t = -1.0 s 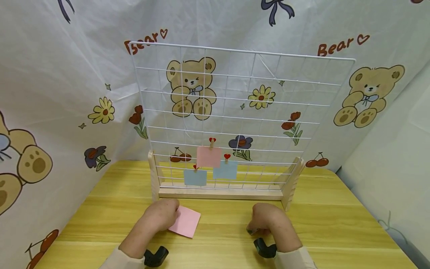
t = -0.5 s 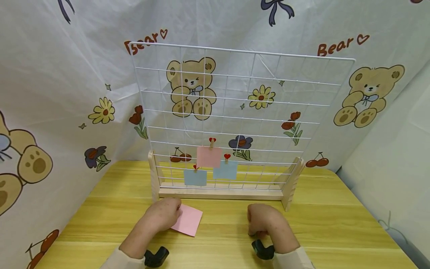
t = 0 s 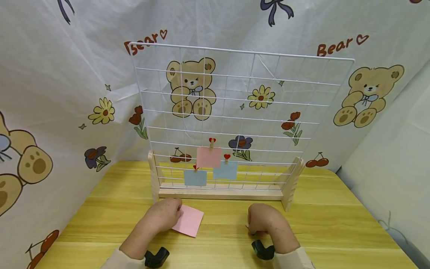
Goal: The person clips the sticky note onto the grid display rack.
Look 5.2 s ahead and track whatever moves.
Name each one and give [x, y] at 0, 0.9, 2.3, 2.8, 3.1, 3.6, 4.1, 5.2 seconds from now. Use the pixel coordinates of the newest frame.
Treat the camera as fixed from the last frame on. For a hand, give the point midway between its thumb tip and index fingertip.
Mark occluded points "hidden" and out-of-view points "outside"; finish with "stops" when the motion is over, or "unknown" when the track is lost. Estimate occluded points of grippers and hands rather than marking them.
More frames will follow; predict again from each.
pink sticky note: [189, 221] [191, 209] [196, 190] [196, 190] [198, 189] [208, 187] [219, 182] [239, 179]
small wooden clip with green decoration: [247, 226] [246, 218] [244, 200] [244, 196] [245, 192] [247, 185] [249, 185] [260, 181]
left hand: [183, 214] [186, 206] [190, 189] [189, 186] [190, 186] [200, 186] [212, 182] [232, 179]
right hand: [256, 232] [253, 223] [246, 204] [247, 198] [248, 193] [251, 185] [253, 186] [265, 180]

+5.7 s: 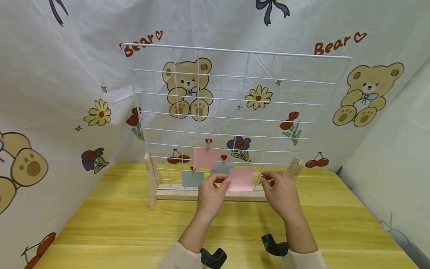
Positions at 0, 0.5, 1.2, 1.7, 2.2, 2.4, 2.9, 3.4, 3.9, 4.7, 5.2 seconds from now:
pink sticky note: [241, 179] [244, 176] [249, 175] [250, 174] [252, 175] stops
small wooden clip with green decoration: [259, 179] [260, 184] [259, 210] [257, 199] [264, 171] [263, 168] [262, 163] [259, 161] [257, 162] stops
left hand: [233, 180] [236, 177] [241, 176] [242, 176] stops
right hand: [265, 179] [264, 183] [260, 208] [259, 197] [269, 171] [270, 168] [268, 164] [266, 162] [265, 162] [262, 164] [262, 164]

